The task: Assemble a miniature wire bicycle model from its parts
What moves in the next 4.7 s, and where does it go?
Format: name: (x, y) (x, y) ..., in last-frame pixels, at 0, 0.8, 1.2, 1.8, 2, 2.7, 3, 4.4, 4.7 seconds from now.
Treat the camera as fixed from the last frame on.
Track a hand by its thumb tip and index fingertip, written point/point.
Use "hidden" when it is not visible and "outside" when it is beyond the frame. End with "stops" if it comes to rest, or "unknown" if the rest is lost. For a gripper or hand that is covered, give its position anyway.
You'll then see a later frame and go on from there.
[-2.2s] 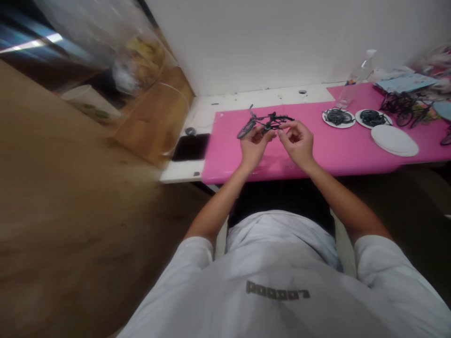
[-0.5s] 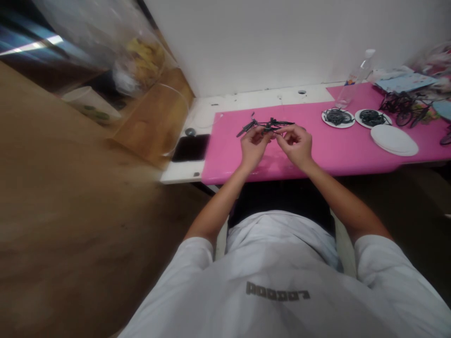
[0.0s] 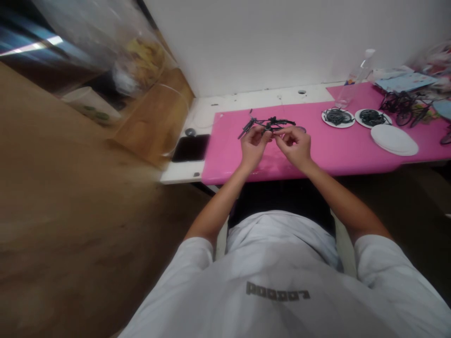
right hand: (271, 135)/(275, 135) (275, 127)/(285, 126) (276, 129)/(283, 126) (273, 136)/(276, 136) (272, 136)/(276, 135) (272, 137)/(277, 136) (273, 137)/(278, 136) (280, 120)/(277, 136) (279, 122)/(278, 133)

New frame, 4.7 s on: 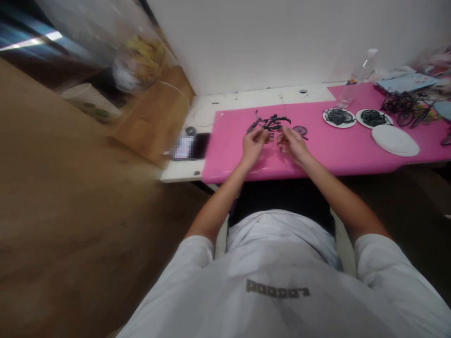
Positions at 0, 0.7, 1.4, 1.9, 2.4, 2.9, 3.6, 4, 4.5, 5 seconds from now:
left hand: (269, 128)/(269, 136) (269, 128)/(267, 136) (271, 130)/(269, 133) (272, 134)/(270, 131) (274, 136)/(271, 135) (277, 137)/(273, 137) (277, 138)/(274, 138) (277, 140)/(275, 140) (275, 136)/(274, 135) (272, 137)/(271, 134)
right hand: (280, 122)/(279, 133) (278, 130)/(278, 135) (273, 133)/(278, 138) (277, 131)/(280, 137) (277, 130)/(281, 134) (279, 127)/(282, 134) (281, 128)/(285, 133) (281, 128)/(288, 136) (280, 131)/(284, 134) (278, 131)/(280, 133)

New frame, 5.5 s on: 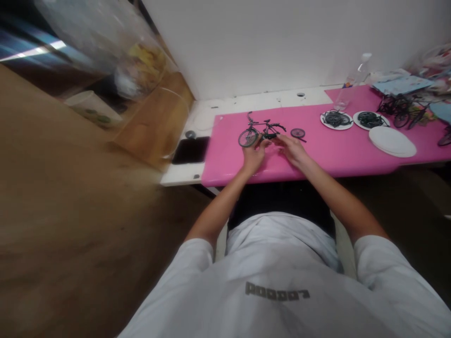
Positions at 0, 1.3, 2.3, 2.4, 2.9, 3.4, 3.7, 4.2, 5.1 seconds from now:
small spoked bicycle wheel: (297, 133) (297, 133) (298, 134) (298, 134) (298, 127) (283, 133) (278, 137) stops
left hand: (268, 139)/(268, 138) (264, 132)/(264, 135) (263, 135)/(259, 135) (263, 136)/(258, 135) (265, 136)/(259, 134) (263, 135)/(260, 137) (264, 136)/(262, 138) (265, 136)/(264, 140) (268, 137)/(268, 141)
right hand: (276, 135)/(275, 138) (269, 143)/(271, 140) (295, 138)/(295, 134) (295, 136)/(296, 133) (303, 130)/(297, 126) (286, 136)/(282, 135) (283, 141)/(279, 139) stops

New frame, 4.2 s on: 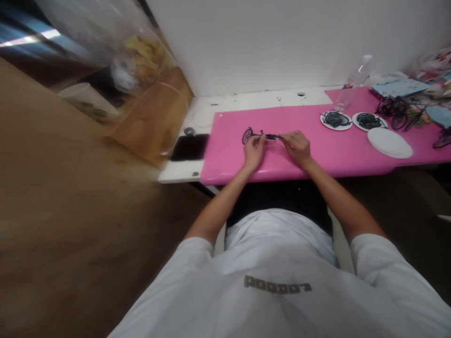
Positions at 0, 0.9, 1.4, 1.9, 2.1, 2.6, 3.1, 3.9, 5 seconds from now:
right hand: (281, 140)/(277, 135) (280, 140)/(276, 136) (281, 140)/(276, 135) (271, 150)/(273, 140) (275, 145)/(273, 139) (277, 142)/(273, 139) (271, 152)/(272, 141) (275, 145)/(274, 142) (281, 134)/(282, 126)

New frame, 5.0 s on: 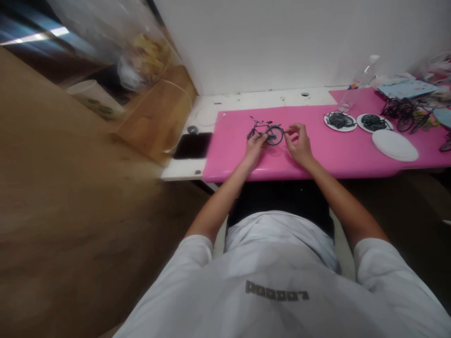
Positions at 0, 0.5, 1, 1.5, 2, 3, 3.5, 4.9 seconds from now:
small spoked bicycle wheel: (275, 135) (275, 136) (272, 139) (269, 141) (267, 144) (266, 145) (267, 145) (280, 138)
left hand: (268, 131)/(266, 136) (270, 131)/(270, 138) (271, 135)/(273, 140) (268, 137)/(273, 140) (268, 142)/(271, 142) (266, 143)/(268, 140) (268, 141)/(269, 140) (280, 135)/(273, 130)
right hand: (284, 134)/(285, 127) (273, 142)/(275, 141) (276, 136)/(276, 137) (273, 139)/(274, 140) (269, 143)/(270, 144) (268, 145)/(270, 145) (270, 145)/(271, 147) (281, 130)/(282, 132)

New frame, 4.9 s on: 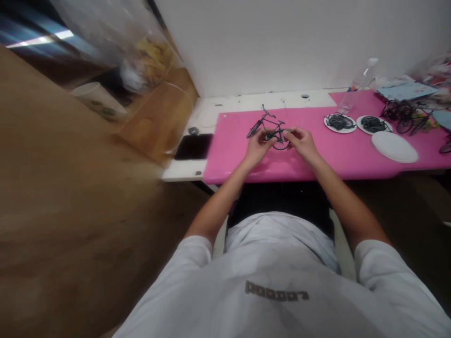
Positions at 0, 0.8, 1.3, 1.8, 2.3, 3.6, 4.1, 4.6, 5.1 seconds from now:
miniature black wire bicycle: (269, 127) (268, 126) (266, 126) (267, 125) (267, 126) (273, 119) (284, 123) (284, 124) (267, 119)
left hand: (280, 137)/(273, 132) (278, 135)/(271, 131) (277, 135)/(270, 131) (276, 135)/(271, 131) (276, 134)/(269, 133) (273, 131)/(273, 132) (281, 138)/(280, 134) (282, 139)/(280, 135) (269, 128)/(269, 131)
right hand: (281, 132)/(282, 134) (282, 134)/(285, 130) (282, 133)/(289, 126) (284, 130)/(292, 124) (283, 130)/(291, 126) (279, 134)/(282, 133) (280, 132)/(284, 133) (279, 134)/(284, 135) (293, 122)/(283, 130)

